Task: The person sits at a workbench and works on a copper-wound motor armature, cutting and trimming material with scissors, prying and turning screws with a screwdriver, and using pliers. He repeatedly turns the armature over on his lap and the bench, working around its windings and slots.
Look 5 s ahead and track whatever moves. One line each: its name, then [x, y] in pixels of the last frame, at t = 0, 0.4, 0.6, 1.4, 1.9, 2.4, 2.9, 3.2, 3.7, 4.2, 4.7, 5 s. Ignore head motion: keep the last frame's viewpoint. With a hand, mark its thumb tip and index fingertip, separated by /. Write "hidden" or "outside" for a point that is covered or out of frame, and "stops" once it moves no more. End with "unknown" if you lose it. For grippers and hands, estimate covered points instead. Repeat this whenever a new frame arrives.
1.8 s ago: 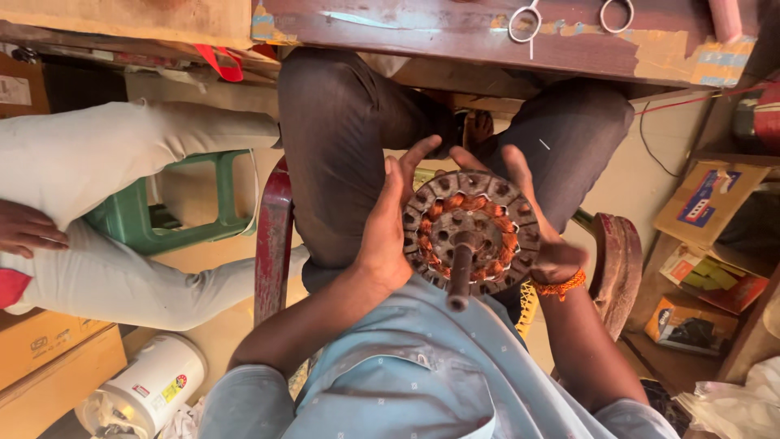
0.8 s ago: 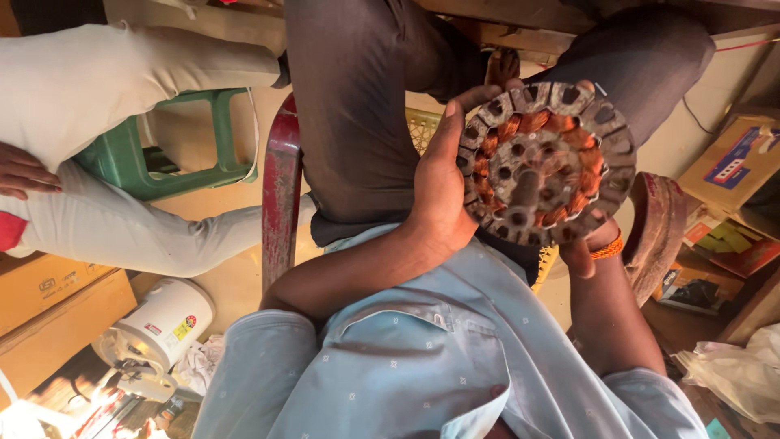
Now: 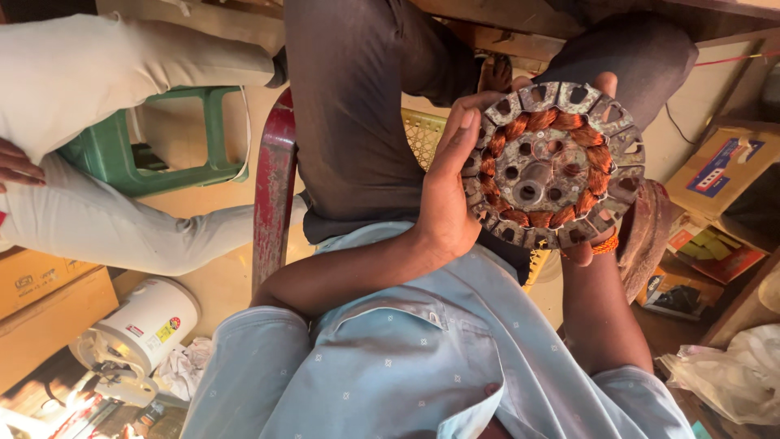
copper-wound motor armature: [552, 166] [516, 186] [519, 168] [421, 64] [352, 27] [310, 13] [296, 8] [299, 5] [289, 7] [297, 16] [298, 25] [339, 50]
green-handled screwdriver: hidden hidden outside outside outside [441, 102] [410, 85] [387, 68] [411, 67] [399, 84] [442, 82] [419, 64]
left hand: [466, 112]/[501, 111] [468, 130]/[475, 136] [441, 113]/[450, 127] [331, 59]/[373, 29] [277, 45]/[306, 4] [255, 53]/[276, 7] [248, 52]/[270, 16] [247, 45]/[272, 4] [242, 41]/[264, 5] [255, 49]/[266, 17] [248, 67]/[257, 33] [276, 102]/[289, 46]
right hand: [605, 202]/[568, 85] [578, 200]/[526, 111] [567, 199]/[531, 123] outside outside [427, 107]/[437, 85] [408, 98]/[418, 73] [392, 87]/[395, 54] [415, 76]/[416, 53] [399, 92]/[407, 66] [425, 95]/[432, 80] [402, 67]/[398, 59]

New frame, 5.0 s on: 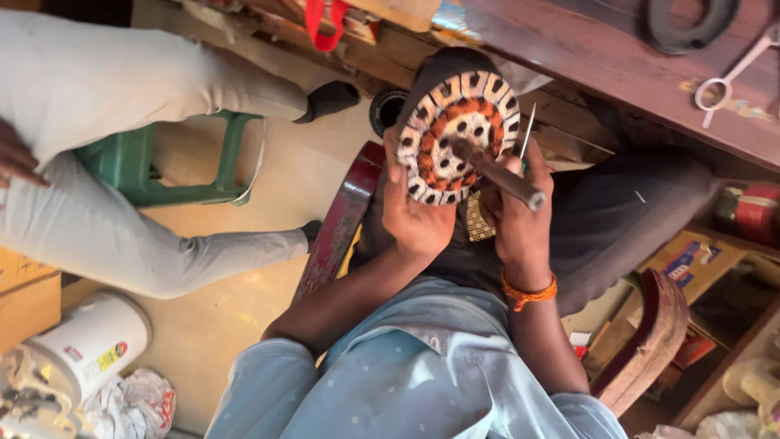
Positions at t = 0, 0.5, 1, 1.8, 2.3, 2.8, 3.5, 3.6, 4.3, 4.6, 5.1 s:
copper-wound motor armature: [457, 137] [472, 196] [449, 135] [446, 131] [443, 132] [442, 129] [435, 130] stops
green-handled screwdriver: [523, 161] [559, 162] [503, 196] [497, 159] [491, 165] [549, 160] [494, 159] [493, 158] [522, 152] [491, 138] [507, 129]
left hand: [393, 168]/[410, 123] [445, 212]/[471, 154] [402, 154]/[418, 123] [409, 151]/[418, 109] [402, 147]/[420, 115] [399, 145]/[418, 111] [385, 140]/[401, 119] [386, 142]/[403, 119] [386, 141]/[401, 118] [385, 141]/[401, 117] [390, 144]/[408, 122]
right hand: [511, 162]/[498, 151] [494, 193]/[519, 155] [496, 192]/[513, 167] [498, 153]/[503, 151] [485, 168]/[490, 148] [540, 160]/[543, 149] [480, 163]/[495, 138] [477, 161]/[495, 139] [479, 135]/[504, 124] [472, 126]/[480, 111] [476, 122]/[496, 120]

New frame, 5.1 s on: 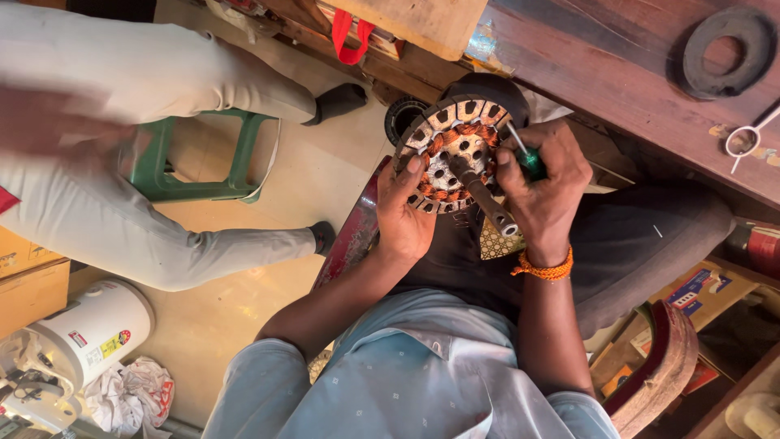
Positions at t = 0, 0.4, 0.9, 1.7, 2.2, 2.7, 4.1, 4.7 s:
copper-wound motor armature: [453, 155] [451, 157] [475, 183] [462, 168] [465, 177] [464, 178] [466, 176] [469, 174]
green-handled screwdriver: [526, 155] [558, 146] [546, 176] [510, 141] [556, 188] [607, 232] [542, 194] [563, 220]
left hand: [411, 162]/[429, 142] [399, 167]/[416, 146] [420, 197]/[413, 133] [463, 185]/[462, 111] [465, 174]/[450, 103] [461, 179]/[459, 131] [459, 167]/[470, 128] [461, 167]/[478, 123]
right hand: [497, 146]/[515, 145] [515, 142]/[535, 130] [488, 200]/[518, 144] [465, 174]/[483, 107] [544, 185]/[554, 166] [578, 272]/[610, 231] [528, 207]/[532, 179] [541, 218]/[555, 202]

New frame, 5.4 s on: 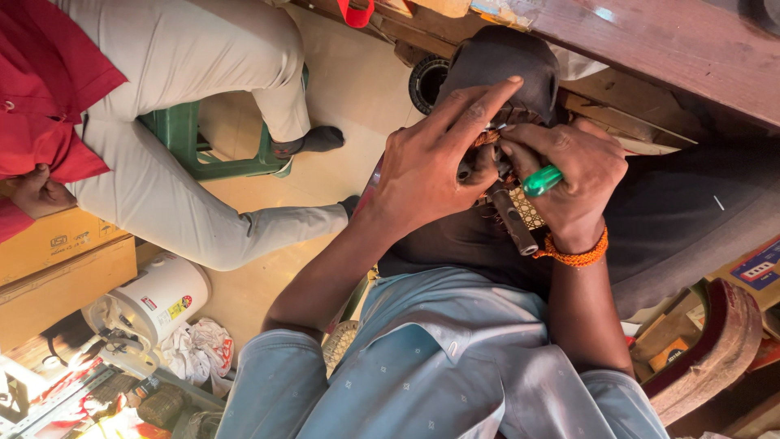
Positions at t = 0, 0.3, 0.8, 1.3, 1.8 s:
green-handled screwdriver: [531, 177] [521, 179] [525, 173] [676, 182] [593, 205]
right hand: [500, 140]/[517, 130] [502, 143]/[519, 139] [519, 141]/[531, 130] [685, 191]/[633, 182] [553, 199]/[573, 177]

